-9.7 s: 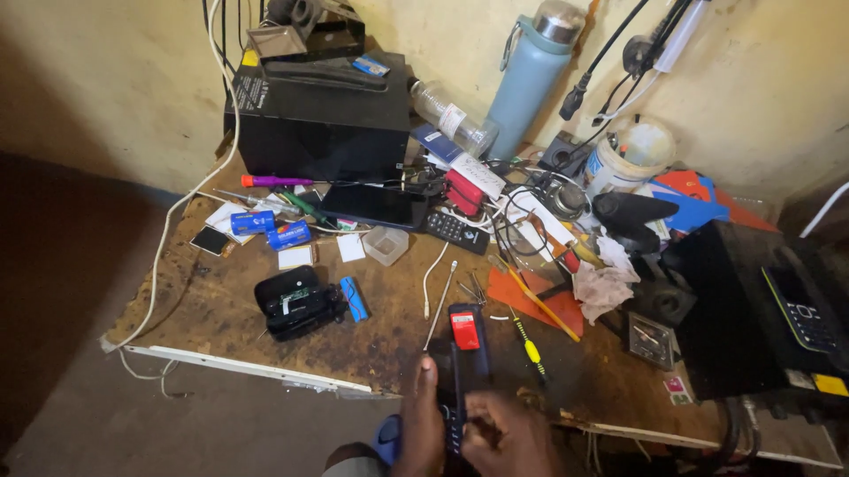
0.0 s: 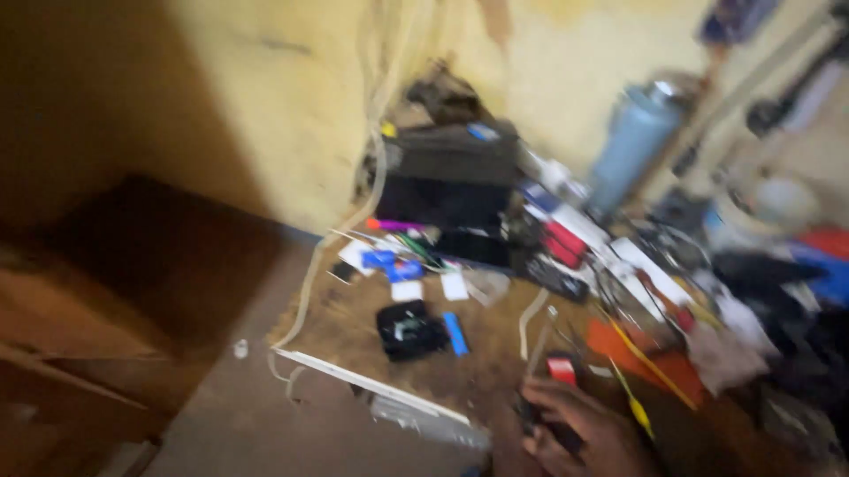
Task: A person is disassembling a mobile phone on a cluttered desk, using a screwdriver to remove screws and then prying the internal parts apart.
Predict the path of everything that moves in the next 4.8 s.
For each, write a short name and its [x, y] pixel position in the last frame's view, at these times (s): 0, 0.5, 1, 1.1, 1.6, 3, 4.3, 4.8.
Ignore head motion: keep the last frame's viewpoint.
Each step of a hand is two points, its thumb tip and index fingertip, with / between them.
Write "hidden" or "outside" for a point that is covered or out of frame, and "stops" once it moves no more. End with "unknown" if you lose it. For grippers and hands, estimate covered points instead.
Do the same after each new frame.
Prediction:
black keypad phone body: [529, 417] [552, 448] outside outside outside outside [582, 470] [576, 464]
phone front cover with keypad: [529, 417] [552, 448] outside outside outside outside [582, 470] [576, 464]
right hand: [536, 434]/[529, 393] [560, 468]/[547, 427] outside outside outside outside outside outside

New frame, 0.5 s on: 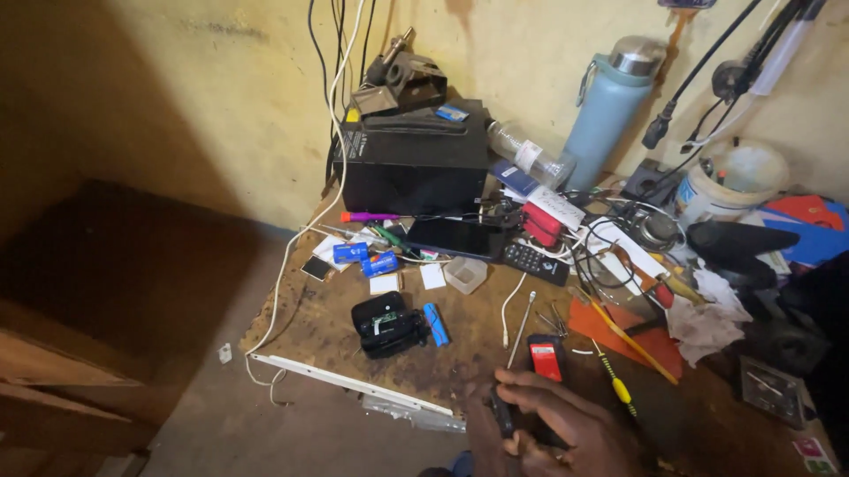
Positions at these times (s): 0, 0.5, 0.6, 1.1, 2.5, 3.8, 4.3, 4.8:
black keypad phone body: [505, 415] [512, 449] [513, 445] [512, 447] [516, 451] [540, 423] [534, 418] [533, 416]
phone front cover with keypad: [505, 415] [512, 449] [513, 445] [514, 448] [519, 451] [540, 423] [534, 418] [533, 416]
right hand: [515, 433]/[499, 394] outside/[531, 461] outside/[529, 467] outside/[527, 471] outside/[527, 468] outside/[558, 439] [556, 476]/[560, 434] outside/[556, 430]

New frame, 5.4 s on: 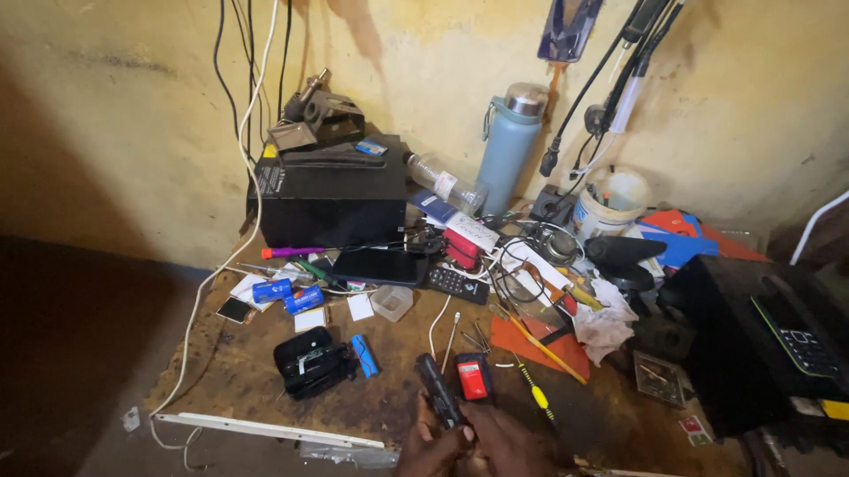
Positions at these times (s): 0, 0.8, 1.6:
black keypad phone body: [442, 396] [407, 402] [389, 405]
phone front cover with keypad: [442, 396] [407, 402] [389, 405]
left hand: [470, 436]/[452, 390] [416, 398]/[429, 373] [356, 387]/[412, 371]
right hand: [473, 448]/[455, 408] [450, 408]/[442, 413] [455, 375]/[450, 376]

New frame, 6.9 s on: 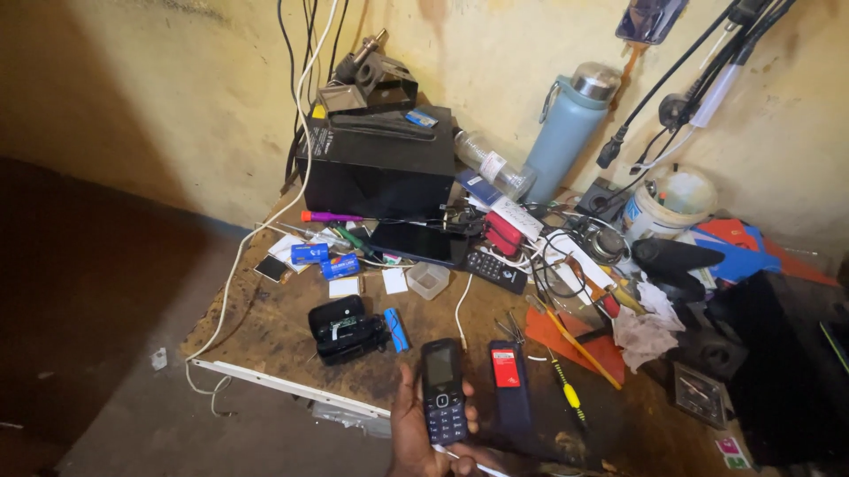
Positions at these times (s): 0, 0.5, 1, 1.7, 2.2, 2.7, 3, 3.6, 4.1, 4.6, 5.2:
black keypad phone body: [443, 392] [439, 390] [415, 376] [447, 381] [453, 390] [453, 388] [448, 386] [471, 412] [479, 418] [480, 417] [480, 425]
phone front cover with keypad: [443, 392] [435, 392] [413, 379] [448, 383] [468, 380] [455, 386] [513, 369] [513, 347] stops
metal pry tool: hidden hidden [502, 376] [446, 325] stops
left hand: [405, 368]/[463, 380] [409, 374]/[464, 381] [384, 371]/[426, 361] [436, 399]/[428, 375] [436, 378]/[462, 373] [431, 374]/[464, 361] [421, 371]/[466, 352] [445, 386]/[494, 394] [456, 390]/[502, 406] [456, 389]/[508, 405] [458, 390]/[510, 413]

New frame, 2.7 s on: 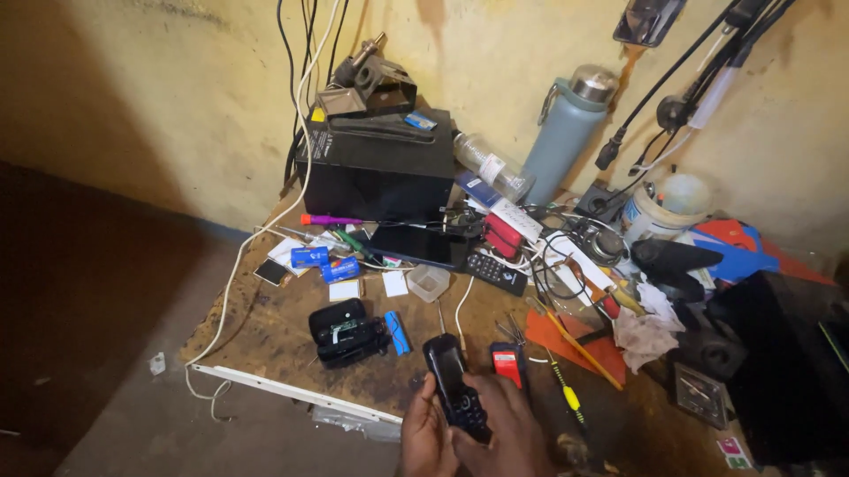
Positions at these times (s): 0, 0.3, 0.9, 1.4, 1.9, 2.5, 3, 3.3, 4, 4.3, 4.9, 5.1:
black keypad phone body: [454, 391] [450, 389] [472, 415] [480, 421] [482, 420] [481, 428] [470, 415] [446, 400] [417, 391] [423, 392] [443, 412] [443, 411]
phone front cover with keypad: [458, 388] [516, 371] [516, 348] stops
metal pry tool: [442, 322] [442, 322] [442, 322] [442, 322] [442, 322] [442, 322] [442, 322] [442, 322] [433, 338] [435, 347] [564, 362] [547, 346]
left hand: [431, 377]/[465, 363] [422, 374]/[467, 355] [446, 389]/[495, 396] [457, 393]/[504, 409] [458, 392]/[509, 408] [459, 392]/[511, 415] [438, 383]/[494, 397] [413, 378]/[464, 379] [378, 375]/[436, 372] [386, 374]/[443, 376] [413, 379]/[472, 368] [415, 379]/[473, 368]
right hand: [458, 432]/[464, 376] [544, 392]/[539, 371] [507, 402]/[495, 374] [503, 413]/[502, 384] [507, 406]/[503, 387] [514, 386]/[502, 390] [576, 401]/[565, 388] [565, 385]/[558, 376] [463, 360]/[461, 371] [464, 368]/[462, 368] [509, 405]/[502, 398] [490, 410]/[484, 406]

